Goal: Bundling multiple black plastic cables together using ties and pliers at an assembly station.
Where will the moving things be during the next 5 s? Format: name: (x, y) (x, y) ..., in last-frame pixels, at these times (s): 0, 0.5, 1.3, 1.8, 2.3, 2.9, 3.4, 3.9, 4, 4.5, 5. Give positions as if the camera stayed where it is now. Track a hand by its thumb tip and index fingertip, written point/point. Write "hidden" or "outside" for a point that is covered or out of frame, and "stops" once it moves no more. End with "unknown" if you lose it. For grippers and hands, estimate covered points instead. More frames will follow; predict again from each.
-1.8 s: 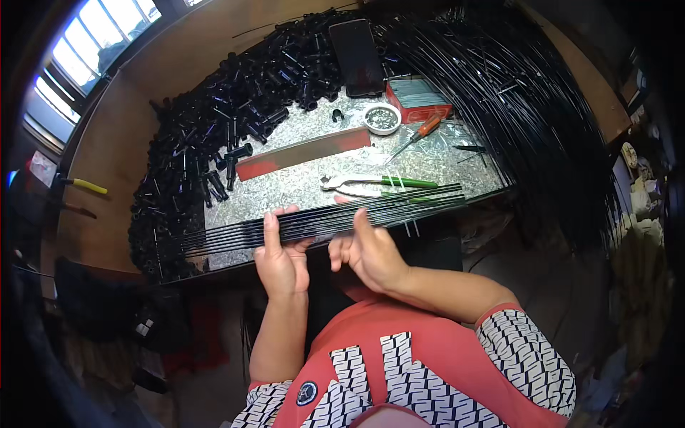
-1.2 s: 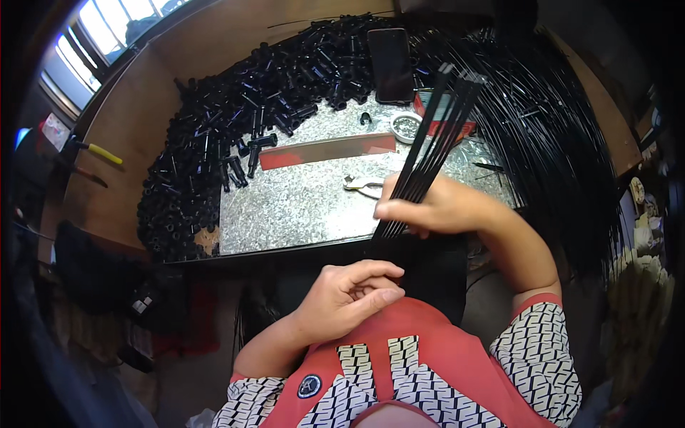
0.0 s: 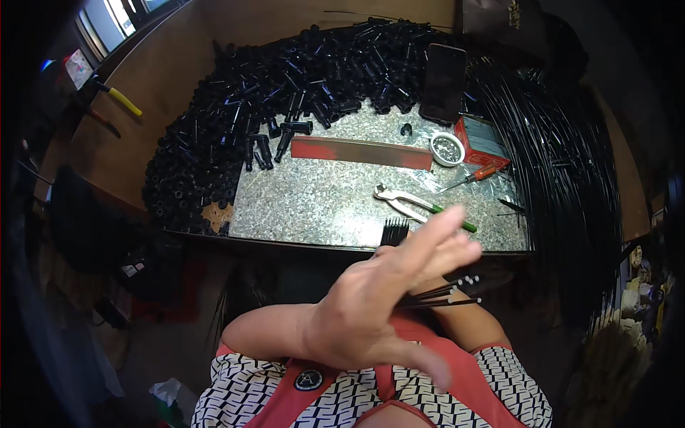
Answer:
bundle of thin black rods: (398, 267) (384, 274) (383, 267) (380, 267) (377, 269) stops
small black plastic cap with stem: hidden hidden hidden hidden (290, 181) (345, 197) (348, 196) (349, 197) (350, 197) (353, 200) (356, 201)
left hand: (436, 389)/(438, 198) (359, 225)/(361, 223) (292, 170)/(289, 163) (227, 163)/(220, 160) (286, 191)/(284, 161) (339, 195)/(341, 175) (339, 197)/(345, 176) (343, 197)/(349, 177) (344, 198)/(350, 178) (345, 202)/(353, 183) (356, 220)/(356, 198)
right hand: (381, 251)/(379, 239) (378, 246)/(373, 243) (383, 238)/(382, 246) (376, 237)/(376, 247) (372, 235)/(371, 247) (371, 235)/(367, 247) (366, 237)/(364, 245) (365, 235)/(362, 246) (364, 235)/(362, 246) (361, 238)/(360, 246) (361, 238)/(360, 241)

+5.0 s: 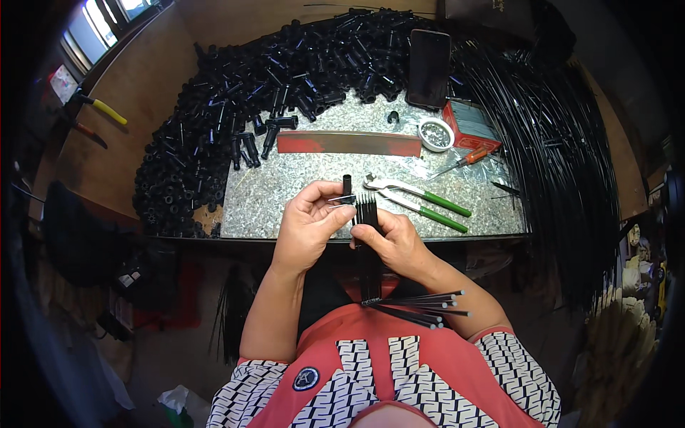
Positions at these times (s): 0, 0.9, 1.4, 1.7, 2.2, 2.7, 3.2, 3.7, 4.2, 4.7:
bundle of thin black rods: (369, 260) (370, 262) (370, 263) (371, 264) (368, 262) (367, 262) (368, 263) (367, 259) (361, 252) (355, 254)
left hand: (348, 210)/(347, 187) (348, 210)/(349, 186) (344, 212)/(349, 192) (344, 212)/(353, 195) (331, 205)/(348, 195) (329, 203)/(351, 195) (326, 205)/(350, 193) (341, 202)/(364, 192) (342, 197)/(361, 192) (337, 197)/(364, 184)
right hand: (355, 229)/(354, 232) (353, 229)/(350, 226) (350, 234)/(355, 240) (351, 238)/(364, 244) (350, 234)/(364, 242) (350, 234)/(360, 245) (351, 233)/(360, 243) (358, 229)/(360, 236) (374, 241)/(392, 240) (292, 120)/(292, 117)

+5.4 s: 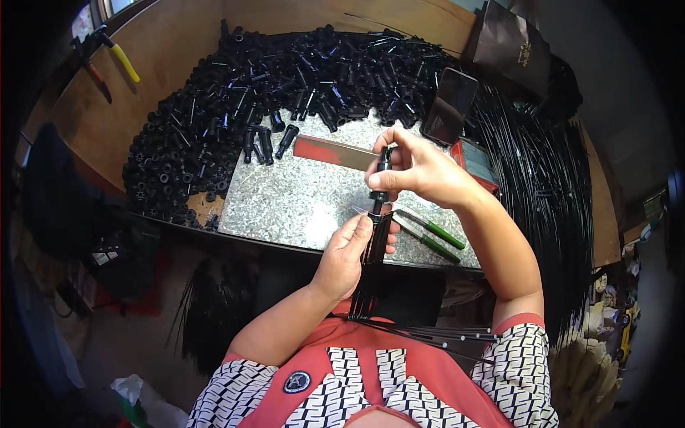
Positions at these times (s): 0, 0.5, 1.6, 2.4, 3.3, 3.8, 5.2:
bundle of thin black rods: (368, 276) (368, 280) (366, 276) (363, 272) (361, 268) (350, 256) (347, 260)
black plastic runner sleeve: (383, 174) (388, 184) (373, 188) (358, 184) (350, 181) (340, 177) (336, 182)
left hand: (364, 216)/(387, 213) (369, 218)/(392, 218) (359, 212)/(384, 210) (346, 212)/(368, 205) (340, 214)/(362, 201) (332, 208)/(354, 193) (333, 223)/(349, 200)
right hand: (373, 181)/(376, 156) (379, 190)/(385, 164) (373, 232)/(369, 211) (363, 229)/(374, 221) (356, 227)/(350, 245) (351, 225)/(350, 241) (345, 234)/(349, 245)

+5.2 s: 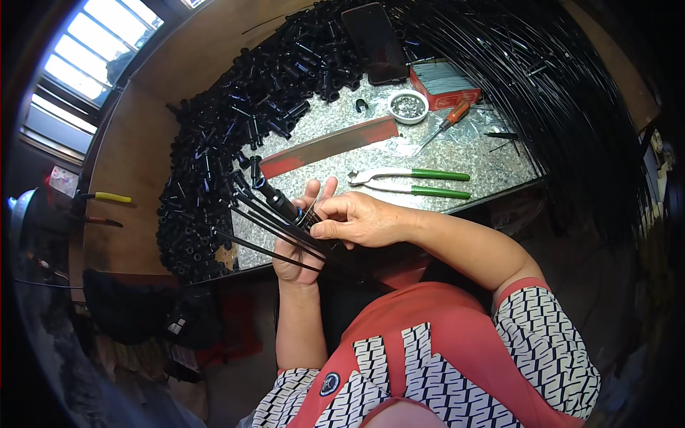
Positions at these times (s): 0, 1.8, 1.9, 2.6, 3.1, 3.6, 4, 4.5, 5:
bundle of thin black rods: (326, 255) (270, 245) (269, 245) (265, 259) (271, 246) (246, 255) (246, 257) (245, 258) (242, 266)
black plastic runner sleeve: (275, 198) (245, 202) (245, 202) (245, 224) (245, 209) (232, 243) (229, 246) (230, 245) (220, 257)
green-handled pliers: (408, 181) (408, 181) (408, 181) (408, 181) (408, 181) (408, 181) (408, 181) (408, 181) (391, 185)
left hand: (295, 231)/(299, 204) (263, 235)/(259, 221) (267, 232)/(259, 220) (266, 245)/(254, 231) (271, 234)/(247, 215) (258, 246)/(241, 232) (264, 245)/(249, 237) (265, 247)/(246, 239) (249, 247)/(238, 238)
right hand: (314, 233)/(330, 237) (279, 235)/(303, 229) (279, 237)/(303, 230) (279, 257)/(302, 246) (280, 242)/(299, 238) (273, 252)/(280, 249) (273, 254)/(284, 248) (292, 246)/(288, 228) (382, 200)/(381, 186)

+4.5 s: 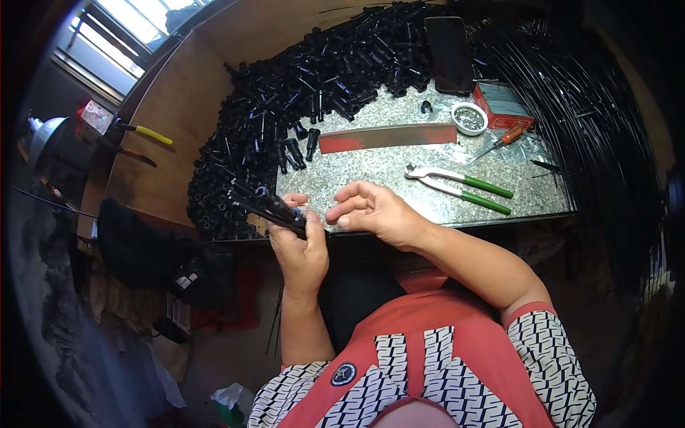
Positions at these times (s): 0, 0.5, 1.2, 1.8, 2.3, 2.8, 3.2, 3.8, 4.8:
bundle of thin black rods: (289, 221) (286, 228) (309, 243) (325, 235) (333, 232) (332, 230) (337, 228) (340, 226) (351, 229)
black plastic runner sleeve: (277, 205) (265, 214) (298, 235) (324, 229) (335, 225) (335, 222) (340, 218) (341, 215) (356, 224)
green-handled pliers: (458, 185) (454, 181) (442, 186) (419, 221) (420, 264) (422, 262) (428, 258) (429, 245) (440, 236)
left hand: (313, 216)/(296, 203) (298, 210)/(289, 199) (361, 246)/(326, 223) (376, 259)/(347, 208) (384, 259)/(370, 226) (374, 261)/(368, 226) (378, 261)/(370, 225) (372, 267)/(371, 217) (392, 270)/(364, 218)
right hand: (341, 220)/(338, 203) (435, 196)/(437, 183) (463, 208)/(479, 196) (460, 226)/(461, 210) (445, 304)/(437, 275) (442, 286)/(439, 285) (448, 257)/(454, 280) (450, 269)/(439, 265) (469, 237)/(477, 219)

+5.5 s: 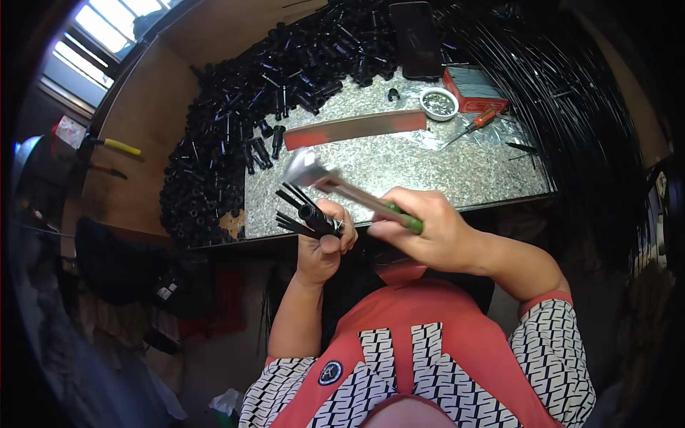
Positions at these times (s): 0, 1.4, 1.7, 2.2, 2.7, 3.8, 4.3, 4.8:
bundle of thin black rods: (312, 223) (289, 231) (288, 224) (286, 224) (295, 219) (302, 213) (310, 215) (313, 246)
black plastic runner sleeve: (315, 218) (292, 224) (290, 217) (289, 217) (298, 212) (305, 205) (312, 206) (317, 239)
green-handled pliers: (369, 201) (401, 192) (390, 204) (387, 209) (392, 203) (397, 201) (402, 206) (410, 259)
left hand: (328, 251)/(343, 220) (333, 263)/(314, 221) (334, 248)/(315, 216) (339, 232)/(316, 225) (347, 228)/(326, 218) (355, 220)/(329, 216) (360, 232)/(336, 222) (349, 278)/(347, 220)
right hand: (380, 229)/(386, 221) (433, 179)/(438, 166) (419, 199)/(432, 189) (412, 215)/(421, 202) (431, 194)/(438, 192) (437, 187)/(444, 194) (441, 199)/(450, 197) (439, 286)/(441, 277)

